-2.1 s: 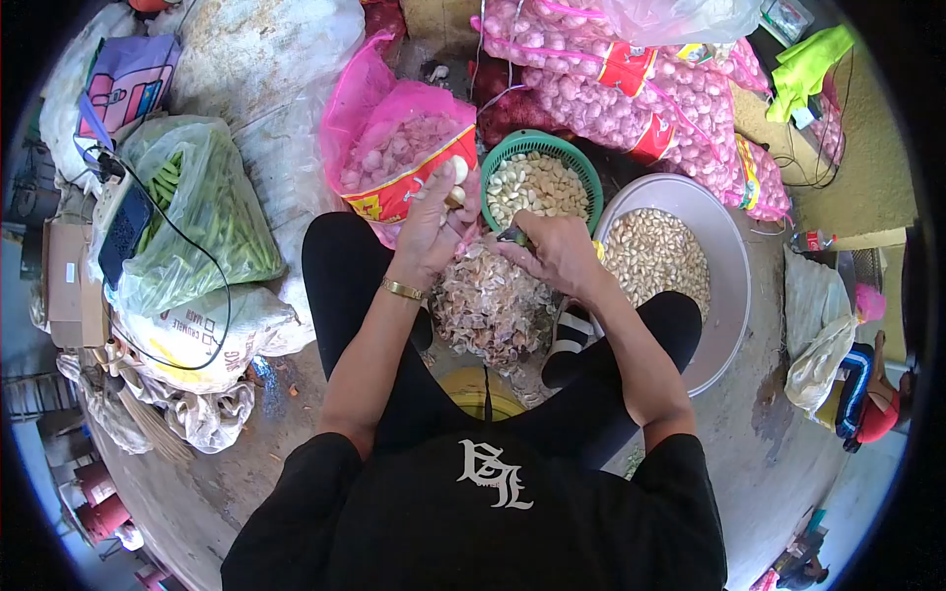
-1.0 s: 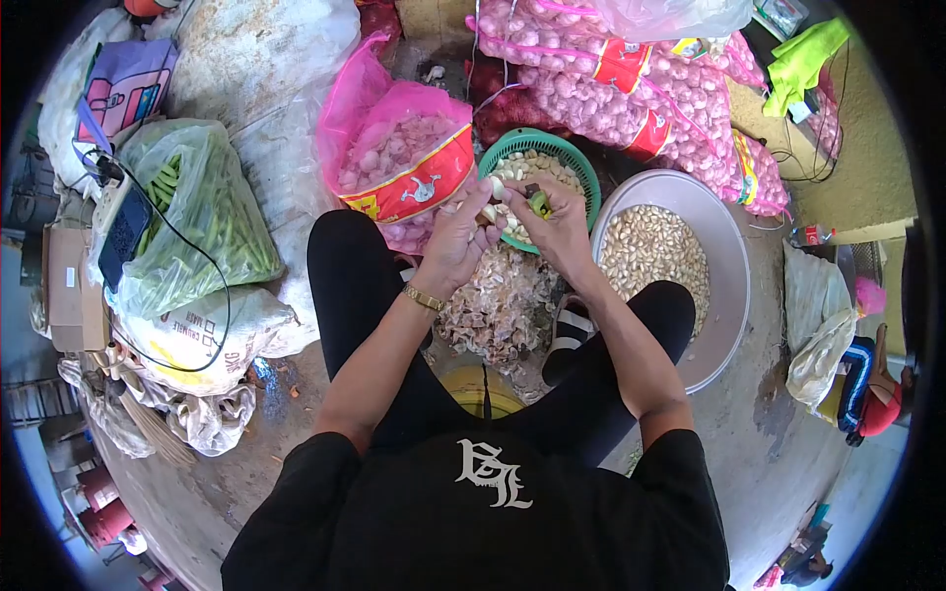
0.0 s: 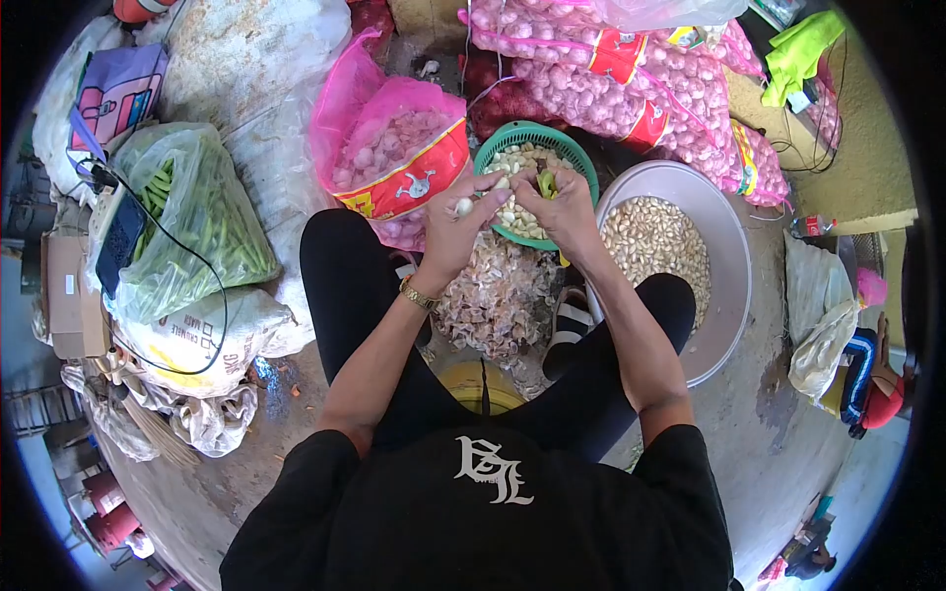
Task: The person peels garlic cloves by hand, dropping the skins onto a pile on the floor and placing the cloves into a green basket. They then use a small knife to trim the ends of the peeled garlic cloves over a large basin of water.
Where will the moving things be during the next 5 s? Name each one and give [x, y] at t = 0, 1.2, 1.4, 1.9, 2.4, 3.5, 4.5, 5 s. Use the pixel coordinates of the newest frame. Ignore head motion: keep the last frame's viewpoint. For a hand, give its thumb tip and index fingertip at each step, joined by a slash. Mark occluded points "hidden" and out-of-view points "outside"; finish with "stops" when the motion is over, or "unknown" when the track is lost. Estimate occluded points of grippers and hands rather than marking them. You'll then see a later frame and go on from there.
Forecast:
left hand: [504, 197]/[501, 180] [474, 179]/[492, 177] [470, 177]/[483, 170] [477, 178]/[490, 172] [486, 184]/[494, 180] [485, 188]/[492, 178] [481, 185]/[484, 177] [474, 180]/[487, 183]

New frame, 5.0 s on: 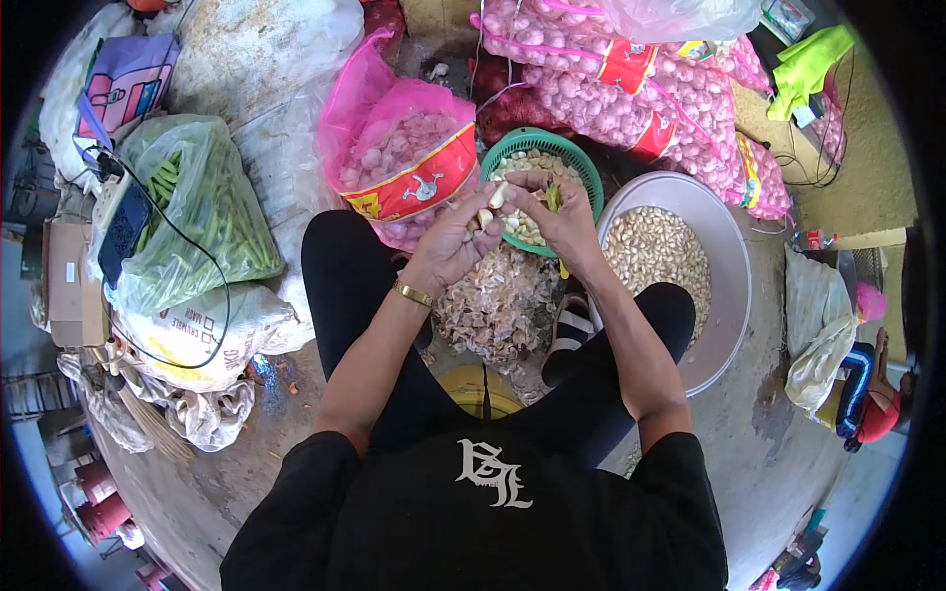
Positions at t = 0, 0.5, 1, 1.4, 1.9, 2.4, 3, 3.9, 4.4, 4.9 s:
small knife with yellow-green handle: [553, 201] [554, 197] [554, 199] [595, 180] [532, 213] [553, 202] [550, 236] [543, 227] hidden hidden
handful of garlic cloves: [492, 205] [496, 206] [496, 207] [481, 210] [486, 211] [494, 199] [491, 197] [479, 202] [482, 209] [469, 200]
left hand: [484, 186]/[496, 189] [488, 190]/[499, 194] [489, 192]/[499, 190] [478, 183]/[494, 190] [485, 195]/[492, 187] [490, 201]/[499, 195] [488, 196]/[494, 190] [498, 198]/[496, 195] [507, 210]/[512, 198] [480, 194]/[480, 190]
right hand: [515, 186]/[510, 184] [516, 190]/[511, 190] [520, 186]/[519, 185] [561, 167]/[559, 166] [507, 218]/[510, 200] [518, 204]/[519, 187] [520, 185]/[517, 214] [510, 196]/[523, 207] [509, 199]/[511, 210] [513, 212]/[520, 222]

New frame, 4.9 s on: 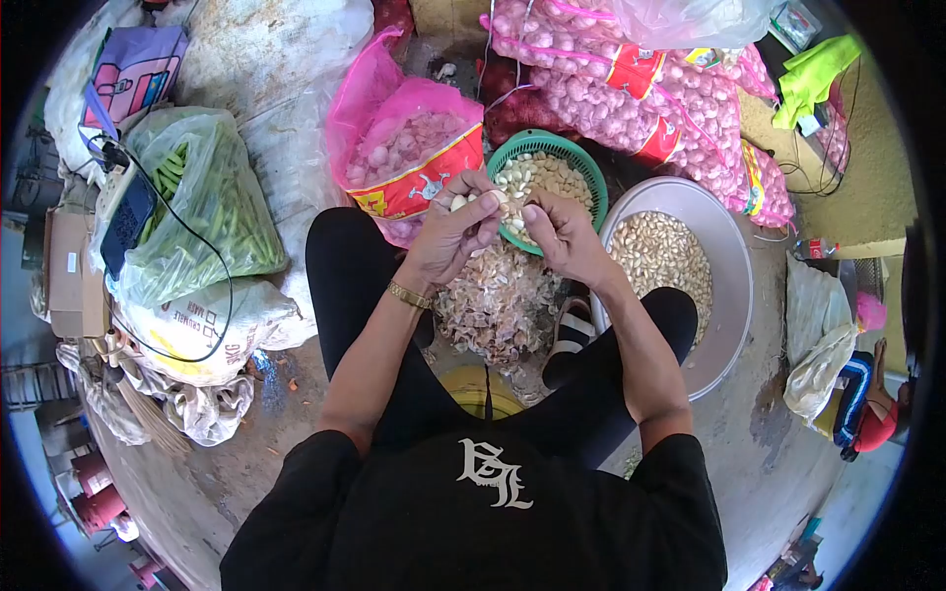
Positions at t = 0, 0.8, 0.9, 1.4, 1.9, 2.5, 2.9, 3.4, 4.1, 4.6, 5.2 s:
small knife with yellow-green handle: hidden [529, 235] [544, 223] [546, 218] [558, 200] [563, 202] [552, 206] [551, 209] [559, 200] [546, 203] [550, 197]
handful of garlic cloves: [477, 199] [462, 186] [469, 187] [479, 197] [478, 188] [485, 191] [483, 188] [483, 190] [482, 190] [474, 199] [483, 191]
left hand: [488, 194]/[489, 190] [459, 182]/[470, 168] [468, 182]/[476, 167] [497, 193]/[495, 182] [493, 186]/[492, 169] [502, 191]/[502, 168] [494, 187]/[499, 177] [496, 191]/[501, 184] [497, 183]/[501, 175] [497, 194]/[496, 182] [494, 186]/[497, 175]
right hand: [521, 213]/[527, 224] [500, 254]/[512, 230] [506, 220]/[510, 199] [515, 215]/[517, 199] [528, 192]/[533, 184] [520, 193]/[517, 189] [517, 195]/[516, 189] [518, 198]/[517, 189] [527, 185]/[522, 192] [512, 194]/[512, 190] [519, 185]/[515, 191]

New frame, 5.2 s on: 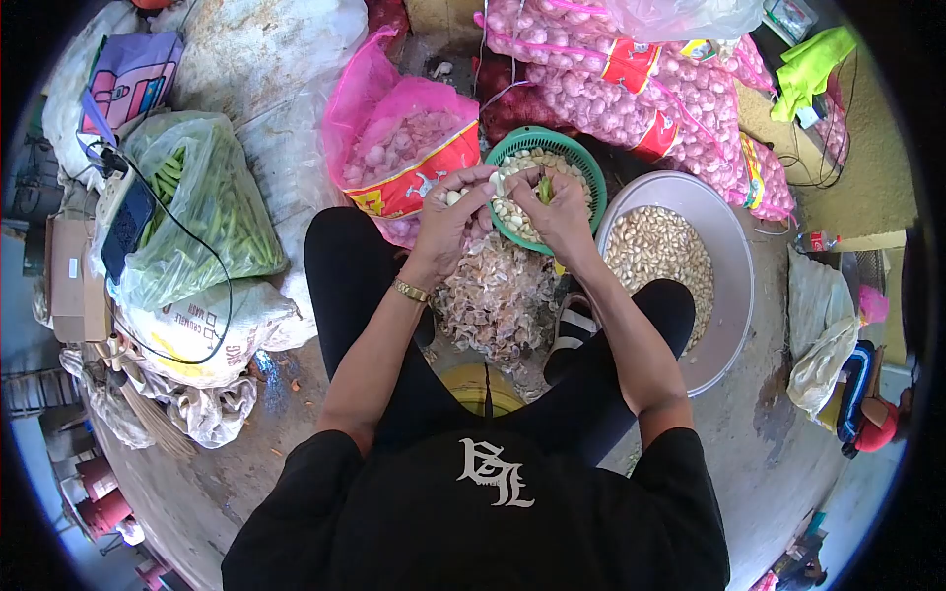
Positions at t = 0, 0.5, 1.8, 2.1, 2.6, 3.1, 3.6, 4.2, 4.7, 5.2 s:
small knife with yellow-green handle: [545, 192] [541, 218] [561, 198] [556, 220] [554, 217] [559, 230] [558, 229] [547, 227] [537, 225] [542, 242]
handful of garlic cloves: [477, 188] [465, 178] [506, 176] [485, 183] [494, 188] [495, 191] [493, 190] [495, 193] [490, 181] [478, 175]
left hand: [489, 183]/[492, 172] [466, 169]/[477, 163] [509, 178]/[522, 166] [497, 179]/[503, 169] [503, 180]/[510, 178] [505, 183]/[512, 181] [505, 192]/[510, 182] [508, 195]/[518, 176] [483, 182]/[490, 170] [469, 178]/[473, 166]
right hand: [513, 181]/[510, 187] [513, 228]/[519, 228] [528, 182]/[527, 181] [539, 173]/[533, 175] [524, 186]/[523, 190] [521, 186]/[524, 212] [520, 189]/[520, 207] [519, 190]/[523, 197] [505, 215]/[520, 203] [506, 256]/[500, 230]

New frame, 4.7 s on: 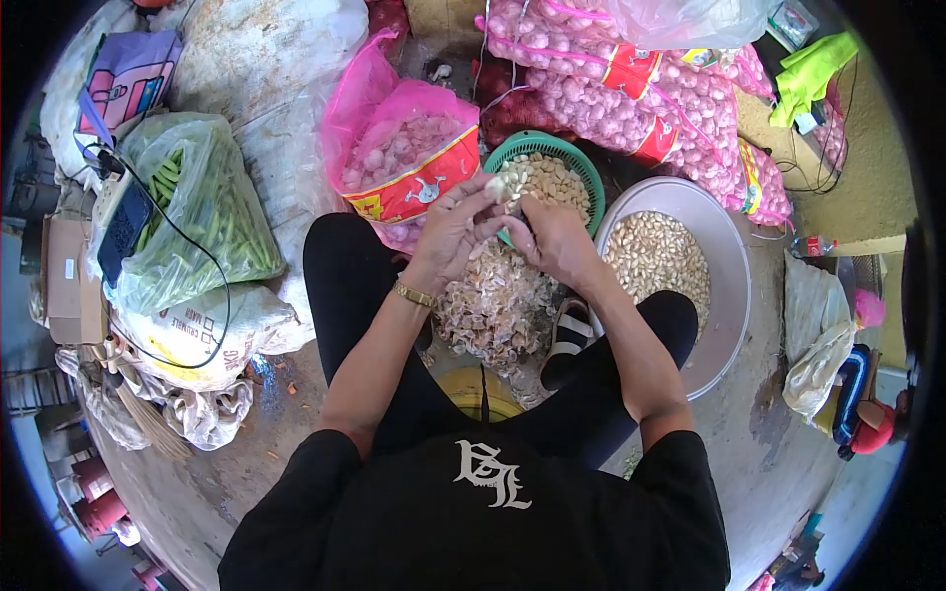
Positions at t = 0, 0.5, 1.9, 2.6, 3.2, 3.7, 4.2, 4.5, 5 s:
small knife with yellow-green handle: [538, 233] [543, 250] [552, 211] [554, 211] [562, 212] [574, 202] [559, 235] [558, 235] [544, 219]
left hand: [484, 189]/[491, 177] [470, 185]/[475, 173] [495, 201]/[498, 190] [496, 201]/[497, 191] [488, 198]/[491, 188] [492, 198]/[491, 179] [506, 207]/[503, 188] stops
right hand: [506, 224]/[521, 212] [507, 264]/[501, 238] [511, 207]/[517, 197] [513, 204]/[511, 200] [521, 198]/[517, 196] [549, 188]/[563, 175] [523, 198]/[526, 209] [519, 199]/[526, 207] [514, 207]/[527, 212]

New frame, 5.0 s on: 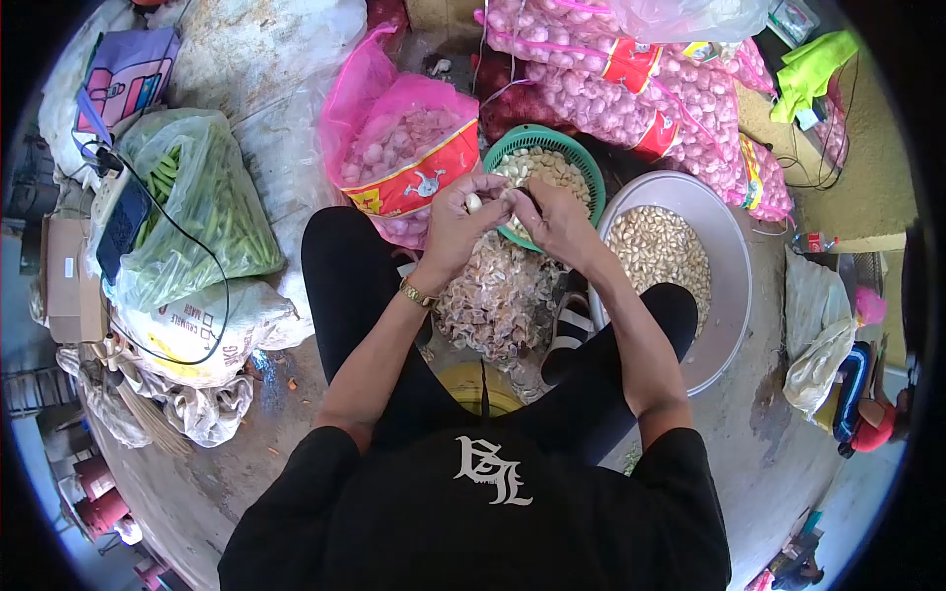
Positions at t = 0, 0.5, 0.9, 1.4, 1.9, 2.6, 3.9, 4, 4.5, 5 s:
small knife with yellow-green handle: [544, 211] [546, 213] [548, 235] [543, 241] [542, 239] [543, 250] [547, 210] stops
handful of garlic cloves: [486, 199] [496, 197] [478, 180] [473, 183] [471, 184] [477, 184] [487, 205] [487, 201] stops
left hand: [507, 201]/[504, 183] [494, 197]/[504, 183] [469, 179]/[477, 164] [465, 183]/[471, 168] [466, 183]/[469, 169] [470, 186]/[474, 170] [499, 206]/[503, 191] [495, 200]/[498, 185] stops
right hand: [514, 200]/[527, 205] [518, 203]/[530, 203] [508, 248]/[515, 229] [498, 263]/[510, 237] [509, 243]/[508, 227] [512, 264]/[506, 246] [516, 211]/[518, 202] [515, 206]/[517, 198] stops

